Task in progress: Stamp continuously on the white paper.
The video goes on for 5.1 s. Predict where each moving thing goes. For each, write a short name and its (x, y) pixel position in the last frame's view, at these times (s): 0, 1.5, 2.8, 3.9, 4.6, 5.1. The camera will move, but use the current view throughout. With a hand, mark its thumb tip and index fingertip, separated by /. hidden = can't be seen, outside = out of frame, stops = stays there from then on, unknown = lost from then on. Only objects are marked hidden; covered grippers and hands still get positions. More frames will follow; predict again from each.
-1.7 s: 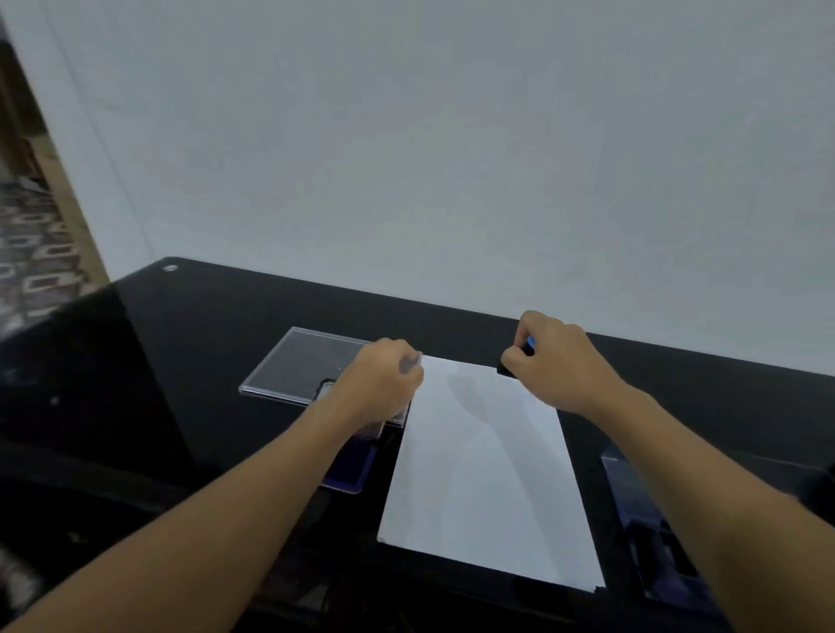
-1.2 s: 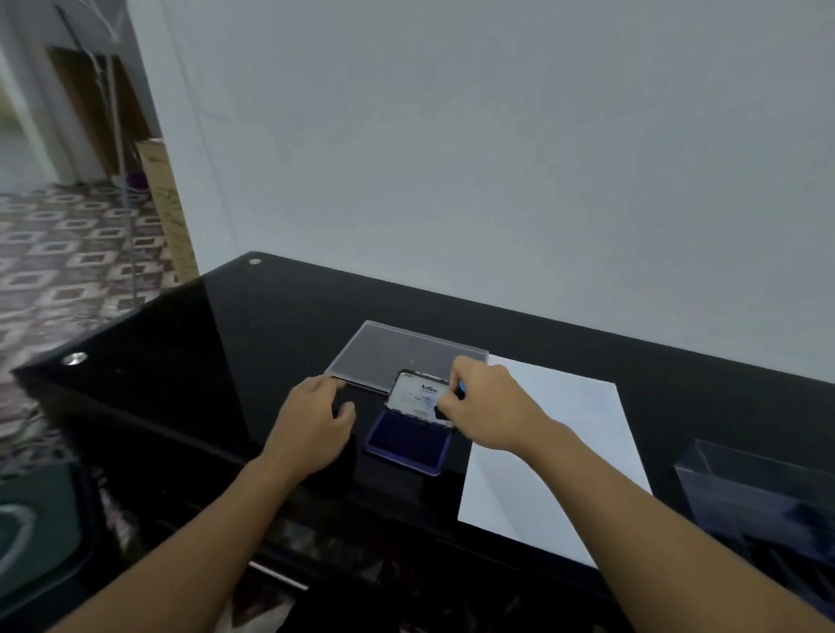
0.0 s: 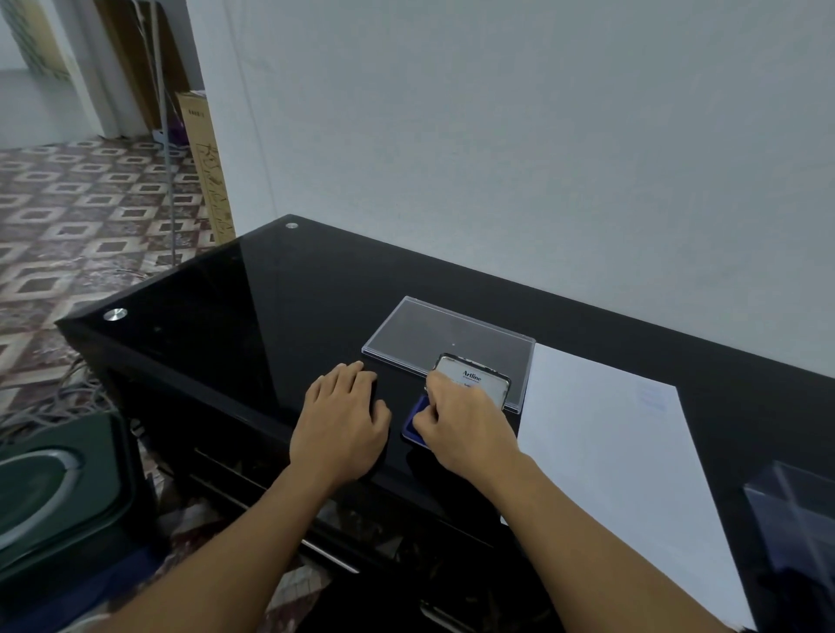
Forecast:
blue-handled rubber stamp: hidden (428, 403) (705, 438) (663, 406) (657, 410) (655, 407)
left hand: (380, 398)/(373, 372) (379, 398)/(372, 370) (594, 397)/(584, 375) (603, 393)/(594, 380) (607, 396)/(598, 374) (608, 395)/(599, 372)
right hand: (428, 403)/(434, 406) (427, 402)/(432, 404) (702, 432)/(721, 442) (657, 401)/(669, 405) stops

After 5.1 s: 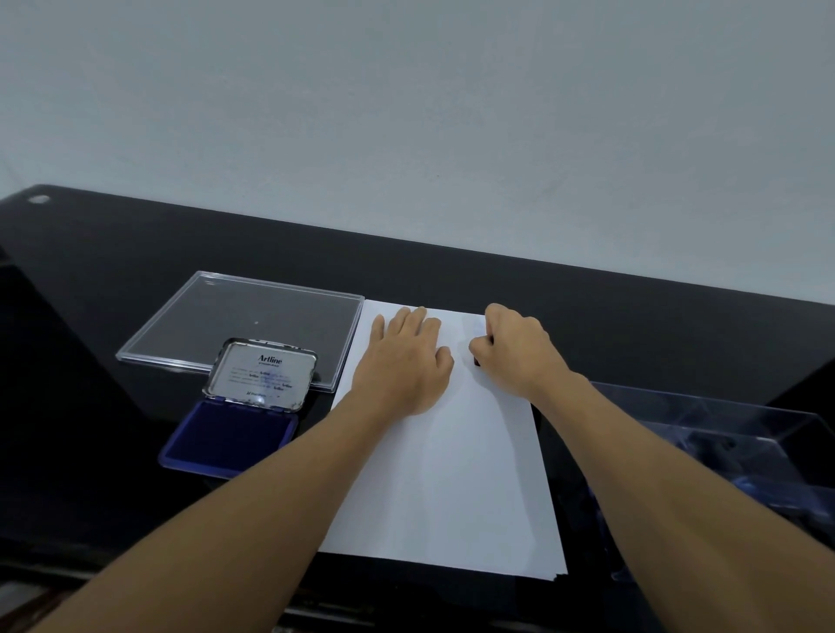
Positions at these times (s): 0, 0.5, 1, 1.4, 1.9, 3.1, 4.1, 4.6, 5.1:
blue-handled rubber stamp: (484, 347) (485, 348) (486, 348) (523, 295) (543, 247) (240, 398) (192, 419) stops
left hand: (437, 344)/(432, 319) (437, 344)/(433, 322) (437, 347)/(433, 324) (430, 344)/(421, 341) (430, 336)/(424, 319) (118, 425)/(120, 400) stops
right hand: (484, 338)/(496, 342) (487, 341)/(493, 345) (487, 338)/(499, 342) (515, 288)/(526, 297) (533, 237)/(546, 247) (229, 410)/(234, 415) (185, 412)/(190, 416) (187, 407)/(188, 411) (185, 408)/(189, 409)

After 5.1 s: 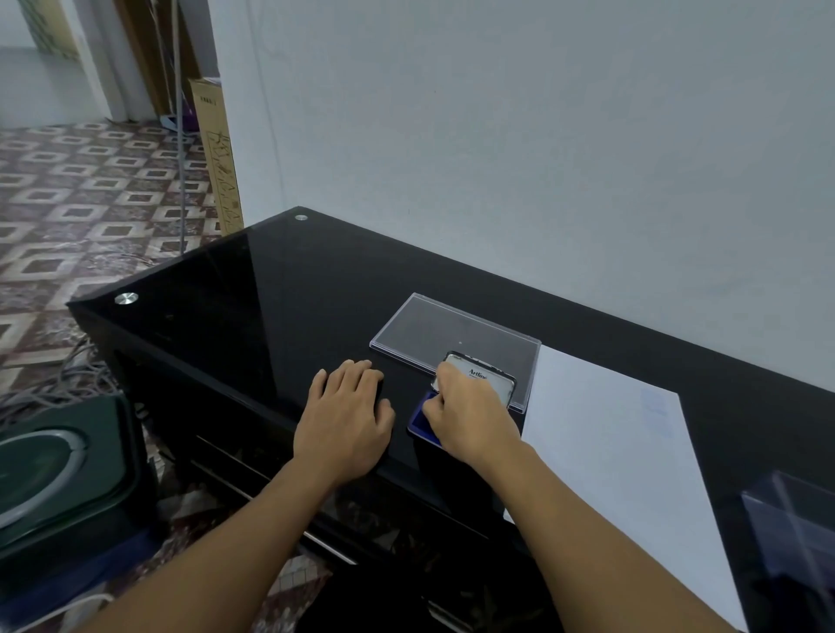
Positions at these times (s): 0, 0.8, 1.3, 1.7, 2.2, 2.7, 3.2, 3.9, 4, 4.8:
blue-handled rubber stamp: (437, 401) hidden hidden (467, 411) (594, 444) (708, 435) (678, 425) (663, 426) stops
left hand: (385, 397)/(380, 373) (384, 396)/(380, 371) (384, 397)/(380, 372) (388, 386)/(384, 364) (498, 386)/(495, 364) (610, 405)/(594, 382) (606, 404)/(602, 386) (605, 410)/(594, 398) (607, 410)/(596, 398) (607, 408)/(602, 393)
right hand: (433, 393)/(437, 395) (433, 396)/(437, 397) (433, 394)/(437, 394) (463, 399)/(469, 409) (592, 436)/(604, 446) (703, 426)/(718, 438) (672, 423)/(686, 426) (661, 421)/(675, 426) stops

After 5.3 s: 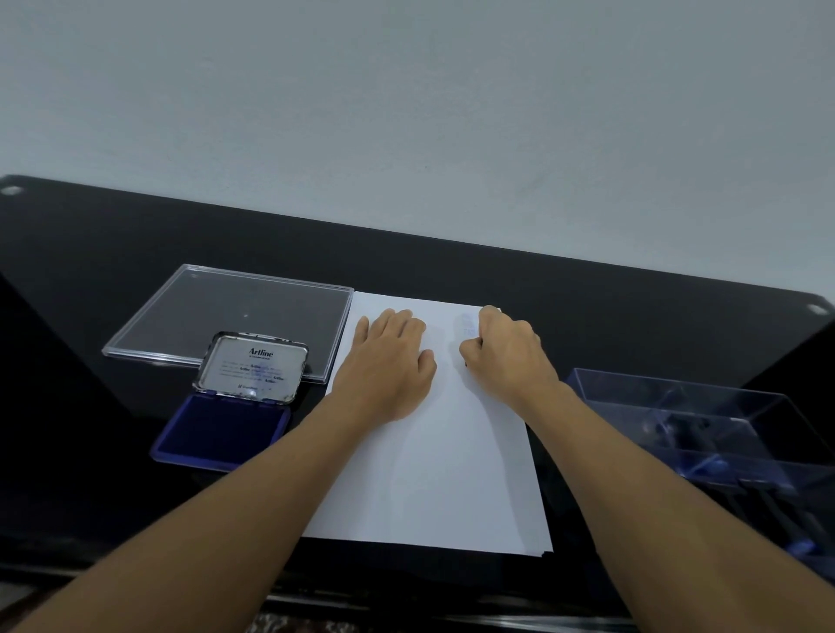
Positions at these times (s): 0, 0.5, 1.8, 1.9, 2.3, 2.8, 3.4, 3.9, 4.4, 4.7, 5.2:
blue-handled rubber stamp: (476, 346) (476, 348) (525, 310) (529, 310) (639, 333) (769, 405) (732, 434) (746, 434) hidden hidden hidden
purple-handled rubber stamp: hidden hidden hidden hidden (709, 541) (709, 541) (709, 541) (709, 541) (709, 541) (709, 541) (689, 510)
left hand: (421, 347)/(420, 328) (422, 348)/(421, 329) (419, 331)/(416, 309) (417, 330)/(413, 308) (482, 335)/(471, 307) (670, 404)/(645, 372) (660, 419)/(642, 372) (656, 413)/(635, 365) (645, 480)/(619, 416) (652, 493)/(621, 423) (654, 491)/(621, 414)
right hand: (478, 339)/(486, 343) (482, 340)/(490, 347) (523, 303)/(528, 311) (527, 302)/(531, 311) (628, 331)/(638, 335) (774, 403)/(798, 407) (749, 416)/(766, 419) (768, 415)/(781, 421) (722, 465)/(731, 482) (708, 510)/(684, 517) (704, 500)/(693, 500)

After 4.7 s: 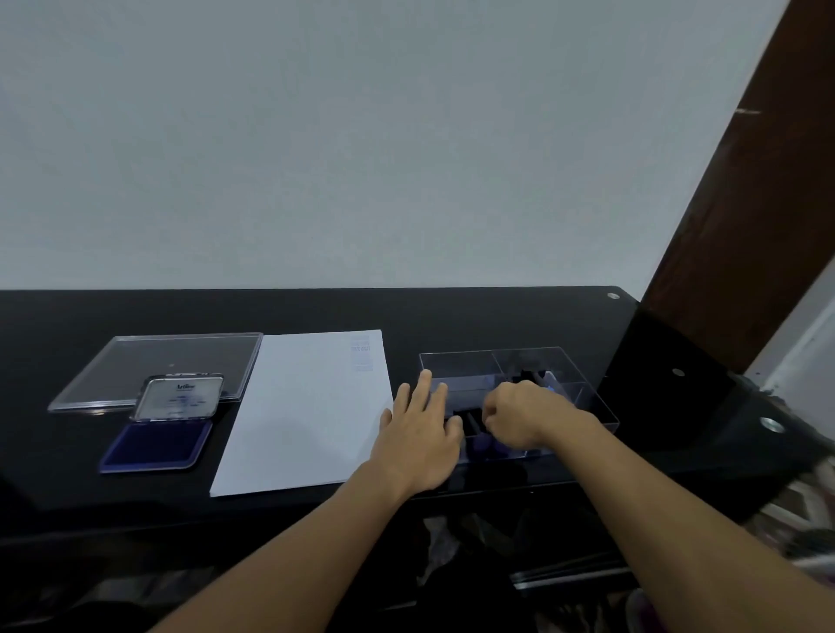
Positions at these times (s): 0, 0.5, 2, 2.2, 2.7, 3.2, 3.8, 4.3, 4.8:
purple-handled rubber stamp: (498, 441) (484, 421) (153, 397) (156, 407) (157, 421) hidden hidden hidden hidden
left hand: (456, 413)/(442, 379) (453, 409)/(439, 372) (60, 447)/(46, 421) stops
right hand: (494, 418)/(490, 431) (486, 410)/(491, 417) (142, 406)/(158, 402) (148, 412)/(161, 407) stops

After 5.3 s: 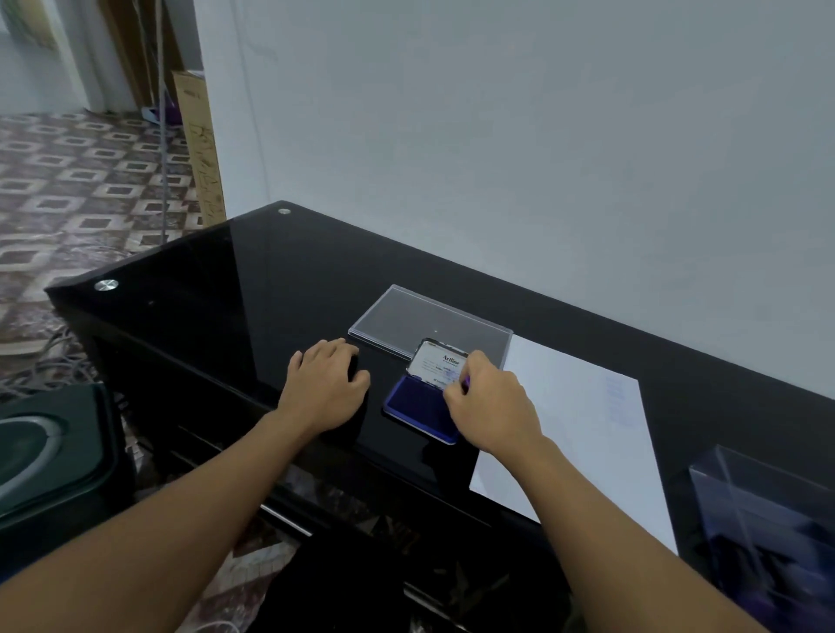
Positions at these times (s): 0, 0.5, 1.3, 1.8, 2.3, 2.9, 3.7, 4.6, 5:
purple-handled rubber stamp: (463, 388) (593, 417) (638, 411) (620, 417) (619, 415) (621, 415) (677, 394) (552, 377) (449, 373)
left hand: (363, 370)/(356, 349) (480, 369)/(475, 347) (565, 404)/(554, 388) (564, 407)/(558, 388) (564, 406)/(560, 386) (564, 406)/(561, 386) (572, 381)/(567, 362) (424, 356)/(419, 338) (357, 372)/(350, 348)
right hand: (454, 377)/(465, 381) (588, 410)/(600, 420) (633, 404)/(645, 411) (620, 410)/(631, 414) (624, 409)/(639, 414) (624, 405)/(640, 413) (674, 389)/(684, 398) (554, 372)/(565, 380) (440, 371)/(454, 376)

